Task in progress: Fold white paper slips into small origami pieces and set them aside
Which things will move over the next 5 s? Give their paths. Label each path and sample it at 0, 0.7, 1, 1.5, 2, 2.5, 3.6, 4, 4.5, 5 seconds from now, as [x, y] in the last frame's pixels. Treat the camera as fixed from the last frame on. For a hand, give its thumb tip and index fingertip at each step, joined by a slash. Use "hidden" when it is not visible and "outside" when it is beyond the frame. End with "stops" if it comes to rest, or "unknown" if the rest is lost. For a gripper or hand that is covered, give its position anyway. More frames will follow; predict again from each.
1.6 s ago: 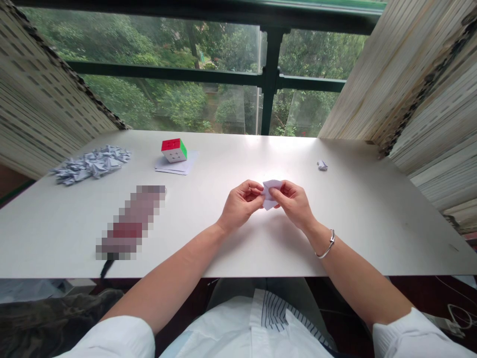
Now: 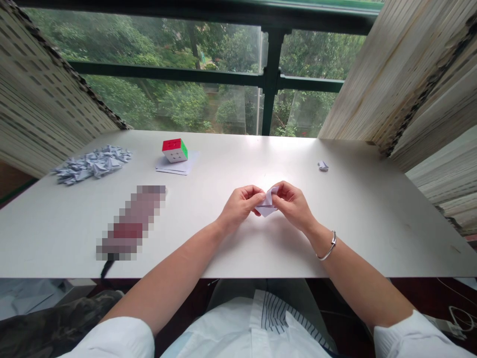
left hand: [267, 195]/[266, 199] [267, 195]/[263, 194] [263, 192]/[260, 191] [263, 193]/[263, 196] stops

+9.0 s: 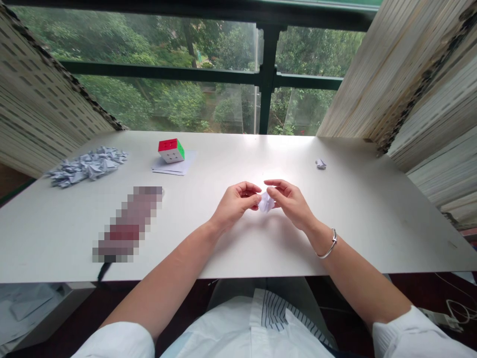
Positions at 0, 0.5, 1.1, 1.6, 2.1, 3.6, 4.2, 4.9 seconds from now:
white origami paper slip: [265, 202] [264, 198] [266, 199] [266, 197] [265, 198] [263, 194] [266, 190] [265, 188]
left hand: [264, 197]/[261, 192] [263, 193]/[263, 197] [266, 196]/[264, 201] [266, 194]/[264, 200] [266, 195]/[261, 201] [269, 202]/[264, 205] [267, 195]/[262, 201] [260, 187]/[256, 185]
right hand: [267, 192]/[264, 186] [267, 191]/[265, 196] [265, 193]/[265, 197] [266, 191]/[266, 196] [265, 192]/[264, 196] [263, 194]/[265, 198] [270, 187]/[272, 196] [272, 185]/[272, 192]

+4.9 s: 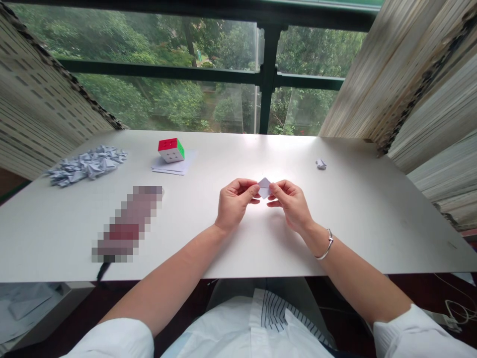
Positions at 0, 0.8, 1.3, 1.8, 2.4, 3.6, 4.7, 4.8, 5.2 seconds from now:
white origami paper slip: [265, 188] [265, 198] [262, 196] [261, 197] [259, 191] [258, 191] [258, 194] stops
left hand: [260, 187]/[256, 185] [264, 194]/[258, 194] [265, 193]/[260, 195] [264, 192]/[260, 199] [257, 186]/[257, 189] [261, 190]/[258, 182] [261, 195]/[260, 187] stops
right hand: [272, 185]/[272, 192] [267, 190]/[267, 194] [265, 190]/[266, 199] [264, 192]/[265, 204] [268, 188]/[269, 197] [269, 194]/[266, 188] [270, 202]/[263, 202] stops

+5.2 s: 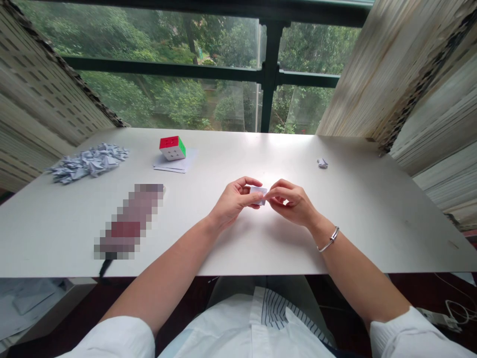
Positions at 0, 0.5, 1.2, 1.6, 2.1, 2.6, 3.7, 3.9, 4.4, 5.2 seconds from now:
right hand: [272, 201]/[265, 202] [263, 197]/[266, 200] [264, 195]/[268, 200] [263, 194]/[267, 200] [266, 192]/[267, 197] [265, 198]/[266, 201] [264, 201]/[260, 197] [266, 199]/[262, 198] [269, 190]/[270, 195] [267, 190]/[270, 195]

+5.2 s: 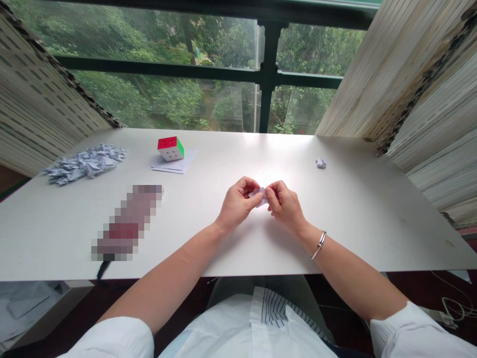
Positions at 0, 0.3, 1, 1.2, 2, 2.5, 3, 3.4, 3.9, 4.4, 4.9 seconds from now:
left hand: [267, 195]/[259, 191] [263, 192]/[255, 187] [262, 189]/[262, 187] [261, 189]/[262, 188] [258, 196]/[265, 190] [256, 199]/[260, 198] [259, 198]/[257, 199] [260, 199]/[254, 201] [259, 192]/[259, 189] [260, 190]/[253, 187] [261, 190]/[256, 186]

